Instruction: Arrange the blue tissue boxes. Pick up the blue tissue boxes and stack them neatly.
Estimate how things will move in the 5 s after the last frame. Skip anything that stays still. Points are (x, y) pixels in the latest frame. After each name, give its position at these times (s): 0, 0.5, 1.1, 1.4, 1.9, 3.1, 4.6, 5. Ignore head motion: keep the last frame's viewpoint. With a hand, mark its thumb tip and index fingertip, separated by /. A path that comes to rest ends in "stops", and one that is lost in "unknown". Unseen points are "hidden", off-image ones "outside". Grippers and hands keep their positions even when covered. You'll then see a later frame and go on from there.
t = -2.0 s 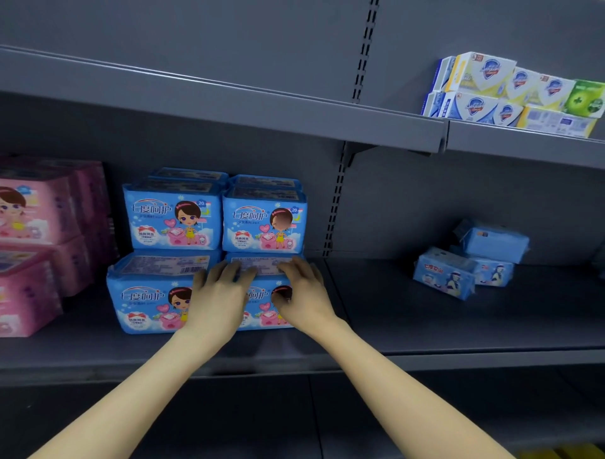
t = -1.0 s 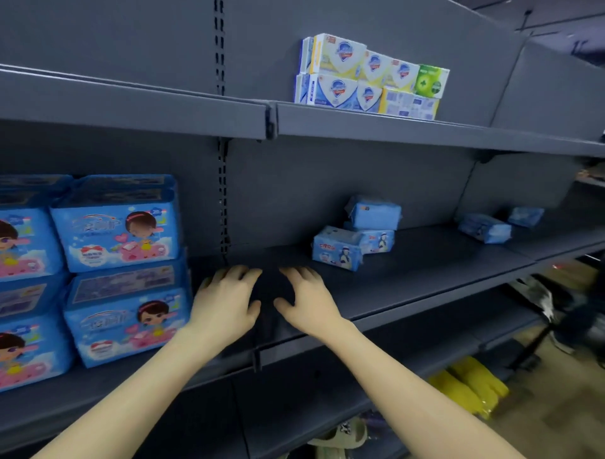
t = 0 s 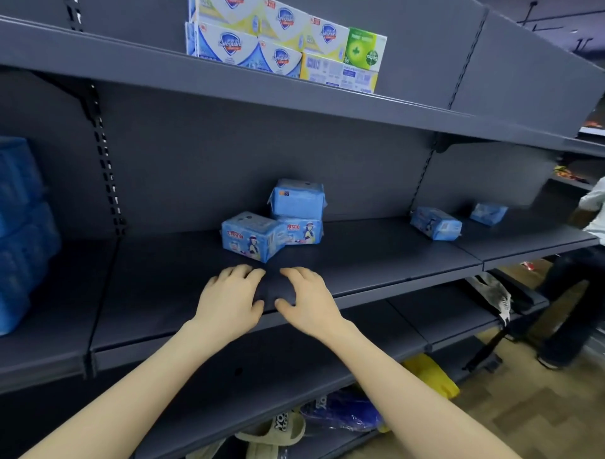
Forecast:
left hand: (264, 293)/(266, 260) (252, 281)/(255, 251) (224, 258)/(226, 227) (222, 258)/(224, 228) (242, 247)/(241, 222) (257, 253)/(244, 221) (238, 255)/(210, 208) (248, 246)/(212, 209)
right hand: (278, 295)/(281, 264) (265, 288)/(270, 259) (236, 265)/(246, 237) (235, 263)/(244, 236) (253, 245)/(255, 222) (263, 247)/(265, 228) (270, 218)/(271, 226) (271, 223)/(271, 236)

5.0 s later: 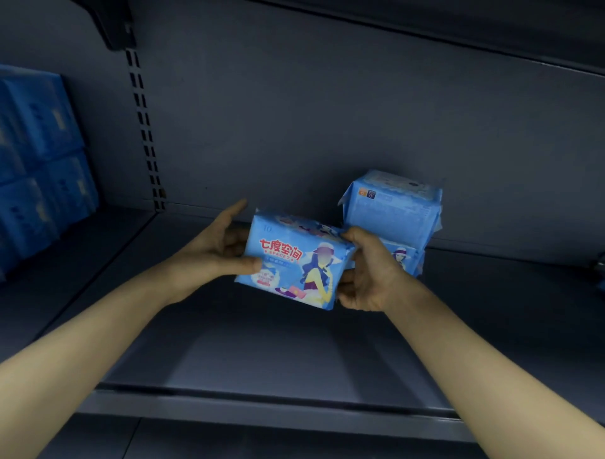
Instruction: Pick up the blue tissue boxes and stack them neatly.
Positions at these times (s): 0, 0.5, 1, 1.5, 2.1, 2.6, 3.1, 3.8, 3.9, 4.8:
small blue tissue pack: (295, 260) (279, 273) (260, 274) (252, 277) (214, 265) (173, 236) (185, 206) (197, 198) (197, 198) (204, 207)
left hand: (266, 278)/(251, 199) (249, 292)/(252, 220) (236, 298)/(236, 230) (236, 290)/(235, 257) (194, 275)/(199, 235) (158, 242)/(161, 198) (174, 213)/(175, 181) (184, 200)/(190, 176) (185, 200)/(191, 177) (190, 204)/(192, 184)
right hand: (334, 237)/(329, 259) (317, 240)/(307, 266) (267, 273)/(289, 215) (262, 283)/(278, 225) (219, 274)/(236, 217) (180, 244)/(202, 190) (195, 220)/(211, 168) (206, 209)/(220, 166) (207, 210)/(221, 167) (212, 218)/(226, 181)

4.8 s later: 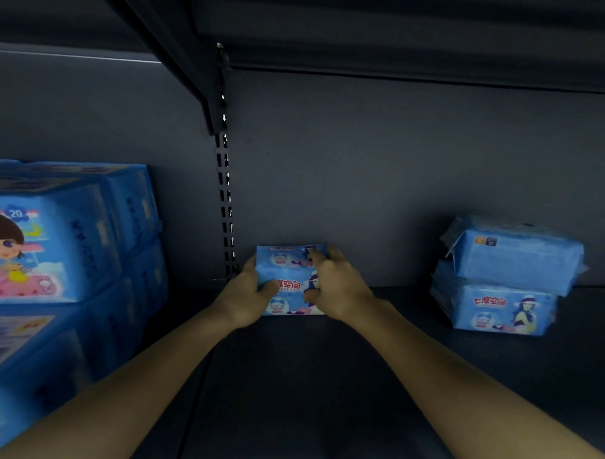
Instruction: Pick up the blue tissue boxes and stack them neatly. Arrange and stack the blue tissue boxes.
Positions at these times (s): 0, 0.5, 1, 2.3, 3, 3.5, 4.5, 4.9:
small blue tissue pack: (515, 254) (515, 254) (515, 254) (515, 254) (515, 254) (515, 254) (510, 250) (501, 248)
left hand: (277, 277)/(270, 255) (269, 283)/(259, 274) (267, 289)/(259, 270) (371, 347)/(349, 282) (511, 351)/(467, 280) (537, 314)/(495, 244) (493, 282)/(460, 225) (486, 277)/(445, 222)
right hand: (302, 290)/(307, 247) (304, 290)/(309, 242) (298, 289)/(302, 246) (363, 349)/(371, 286) (539, 366)/(525, 292) (581, 313)/(572, 247) (525, 291)/(503, 220) (532, 283)/(508, 215)

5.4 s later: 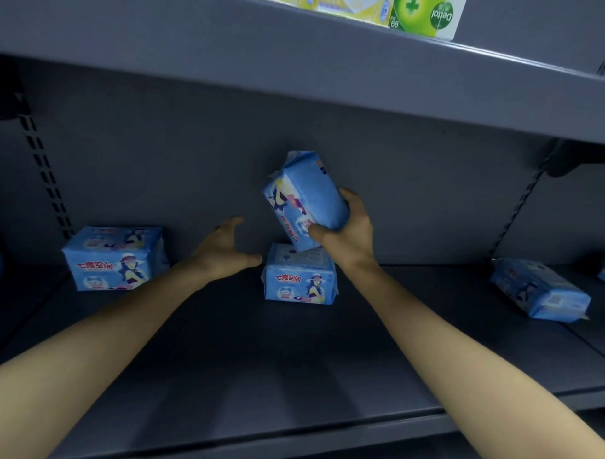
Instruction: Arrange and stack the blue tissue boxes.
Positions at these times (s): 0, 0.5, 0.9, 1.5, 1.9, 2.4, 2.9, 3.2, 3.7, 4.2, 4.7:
small blue tissue pack: (305, 201) (301, 209) (289, 217) (232, 241) (207, 274) (175, 294) (140, 307) (127, 320) (90, 309) (93, 311) (81, 266)
left hand: (264, 256)/(242, 212) (264, 240)/(245, 217) (259, 233)/(262, 242) (228, 245)/(217, 238) (201, 282)/(171, 251) (159, 310)/(137, 252) (117, 318)/(119, 298) (102, 329)/(103, 305) (58, 319)/(61, 276) (65, 320)/(66, 274) (59, 280)/(46, 244)
right hand: (310, 225)/(331, 189) (309, 221)/(308, 220) (291, 234)/(282, 224) (248, 257)/(250, 247) (242, 253)/(249, 248) (191, 276)/(198, 274) (148, 304)/(173, 261) (139, 320)/(162, 269) (96, 319)/(125, 261) (96, 330)/(118, 266) (99, 283)/(101, 227)

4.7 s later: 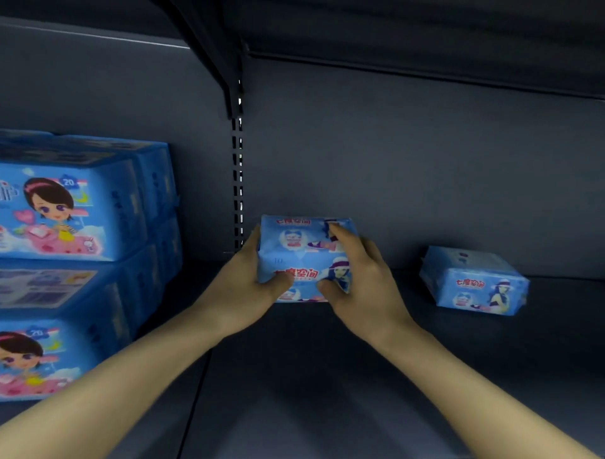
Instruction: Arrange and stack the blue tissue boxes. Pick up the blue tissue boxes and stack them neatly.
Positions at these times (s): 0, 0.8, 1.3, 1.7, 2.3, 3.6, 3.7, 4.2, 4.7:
small blue tissue pack: (305, 257) (295, 203) (291, 209) stops
left hand: (293, 270)/(298, 232) (282, 193)/(281, 182) (279, 203)/(264, 166) (277, 208)/(267, 162) (355, 320)/(366, 258) (518, 322)/(516, 271) (516, 318)/(514, 269) (511, 308)/(508, 259) (489, 296)/(488, 242)
right hand: (320, 276)/(323, 219) (308, 207)/(317, 166) (307, 207)/(311, 174) (310, 206)/(319, 166) (374, 309)/(380, 254) (560, 330)/(551, 283) (558, 326)/(547, 281) (547, 310)/(538, 266) (526, 294)/(518, 252)

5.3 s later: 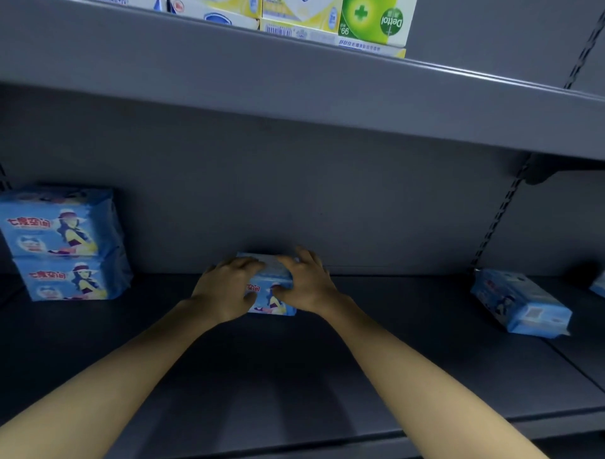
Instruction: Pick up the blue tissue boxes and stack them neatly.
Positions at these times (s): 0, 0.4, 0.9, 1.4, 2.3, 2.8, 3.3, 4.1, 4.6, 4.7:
small blue tissue pack: (268, 283) (267, 284) (267, 286) (264, 287) (240, 270) (235, 274) (219, 274) (232, 294) (204, 298) (200, 298)
left hand: (258, 286)/(266, 253) (260, 289)/(266, 255) (257, 302)/(265, 259) (237, 310)/(236, 256) (243, 295)/(229, 277) (229, 280)/(219, 262) (211, 273)/(189, 258) (215, 276)/(193, 263) (179, 280)/(183, 278) (176, 279)/(177, 278)
right hand: (272, 287)/(275, 250) (267, 296)/(271, 265) (270, 301)/(272, 269) (268, 298)/(272, 263) (266, 264)/(242, 288) (255, 274)/(228, 300) (270, 261)/(250, 280) (243, 295)/(244, 286) (214, 299)/(216, 283) (208, 301)/(211, 285)

